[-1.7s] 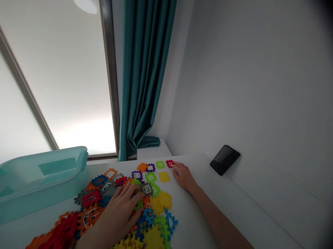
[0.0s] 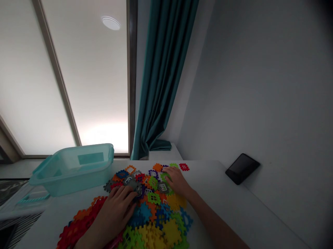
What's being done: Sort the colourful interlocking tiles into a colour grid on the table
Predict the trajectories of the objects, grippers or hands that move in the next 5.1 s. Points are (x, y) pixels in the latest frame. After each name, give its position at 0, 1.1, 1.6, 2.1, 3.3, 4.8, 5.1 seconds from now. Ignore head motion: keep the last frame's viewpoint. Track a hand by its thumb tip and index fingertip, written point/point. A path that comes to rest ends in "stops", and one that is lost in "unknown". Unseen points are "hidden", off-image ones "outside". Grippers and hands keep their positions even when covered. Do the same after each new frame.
purple tile with white window: (165, 168) (161, 177) (149, 203) (144, 203) (144, 203) (144, 201) (143, 201)
left hand: (132, 203)/(138, 198) (132, 203)/(140, 197) (138, 205)/(141, 201) (140, 205)/(139, 209) (141, 214)/(140, 194) (134, 202)/(137, 195) (138, 211)/(139, 194)
right hand: (167, 178)/(161, 173) (159, 184)/(154, 169) (151, 217)/(146, 188) (149, 212)/(145, 209) (152, 213)/(144, 201) (154, 207)/(148, 205) (153, 208)/(147, 206)

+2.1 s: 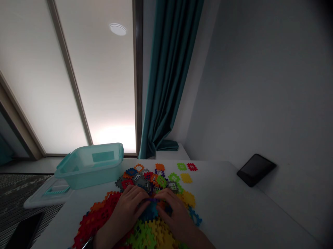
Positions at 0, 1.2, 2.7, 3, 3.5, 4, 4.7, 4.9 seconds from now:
left hand: (149, 200)/(149, 204) (151, 209)/(149, 191) (143, 198)/(147, 191) (147, 207)/(148, 190) (149, 199)/(147, 208) (149, 198)/(144, 213) (150, 210)/(150, 203) (150, 210)/(149, 198)
right hand: (158, 207)/(154, 205) (161, 209)/(153, 197) (162, 204)/(157, 201) (162, 204)/(156, 202) (162, 200)/(161, 203) (160, 195)/(159, 198) (163, 206)/(157, 206) (168, 205)/(158, 202)

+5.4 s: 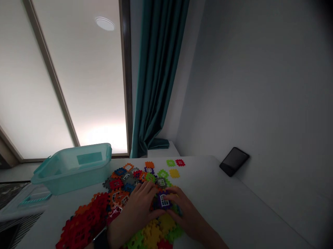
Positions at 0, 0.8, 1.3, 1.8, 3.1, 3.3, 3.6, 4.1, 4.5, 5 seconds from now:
purple tile with white window: (164, 200) (192, 184) (189, 183) stops
solid yellow tile: hidden hidden hidden hidden (171, 191) (154, 193) (144, 191) (144, 197) stops
left hand: (162, 212)/(160, 196) (192, 217)/(189, 201) (195, 221)/(188, 204) (193, 213)/(189, 203) (142, 208)/(150, 199) (142, 204)/(148, 195) (137, 193)/(139, 195) (140, 207)/(139, 193) (139, 207)/(138, 193) (136, 207)/(137, 193)
right hand: (170, 211)/(163, 200) (196, 194)/(189, 187) (193, 194)/(186, 186) (193, 193)/(186, 185) (172, 198)/(169, 189) (157, 201)/(153, 188) (148, 193)/(145, 186) (150, 197)/(148, 188) (150, 195)/(148, 189) (150, 205)/(143, 189)

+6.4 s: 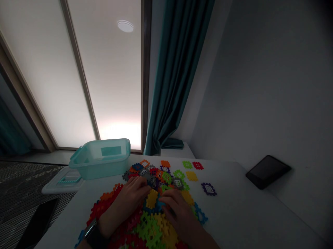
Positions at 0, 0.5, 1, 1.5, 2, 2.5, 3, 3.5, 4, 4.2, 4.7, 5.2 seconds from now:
solid yellow tile: (152, 199) (157, 200) (159, 197) (162, 203) (162, 202) (161, 201) (162, 197) (176, 186) (194, 175) stops
left hand: (146, 188)/(149, 192) (147, 191)/(155, 190) (148, 207)/(155, 189) (157, 204)/(155, 204) (156, 194)/(151, 205) (158, 206)/(157, 204) (157, 209)/(157, 191) (155, 204)/(160, 190) (155, 202)/(160, 194) stops
right hand: (166, 206)/(159, 203) (164, 210)/(160, 197) (166, 208)/(162, 191) (171, 204)/(165, 204) (167, 194)/(164, 206) (171, 204)/(164, 203) (170, 207)/(162, 197) (180, 195)/(175, 184) (197, 180)/(194, 173) (196, 180)/(193, 172) (195, 181)/(192, 174) (194, 181)/(191, 175)

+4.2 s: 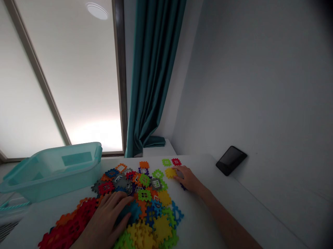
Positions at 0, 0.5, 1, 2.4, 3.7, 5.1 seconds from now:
red interlocking tile: (106, 187) (106, 187) (106, 187) (106, 187) (102, 188) (140, 204)
left hand: (128, 212)/(134, 201) (127, 212)/(134, 201) (127, 212)/(134, 201) (117, 205)/(125, 199) (86, 204)/(99, 195) (134, 212)/(136, 208)
right hand: (174, 177)/(172, 170) (173, 178)/(170, 171) (172, 178)/(170, 172) (141, 210)/(134, 206) (145, 208)/(139, 206) (148, 204)/(145, 207)

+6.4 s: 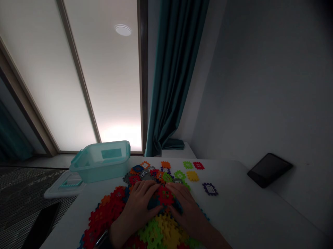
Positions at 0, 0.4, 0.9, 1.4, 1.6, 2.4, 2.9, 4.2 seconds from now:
left hand: (158, 204)/(160, 187) (157, 206)/(161, 191) (157, 203)/(161, 192) (155, 196)/(160, 199) (155, 197)/(161, 199) (154, 188)/(155, 190) (159, 201)/(160, 189) (161, 201)/(161, 198)
right hand: (172, 204)/(165, 187) (171, 208)/(164, 190) (171, 206)/(167, 191) (172, 206)/(167, 198) (169, 211)/(166, 204) (171, 205)/(164, 202) (172, 202)/(167, 199) (175, 203)/(170, 203)

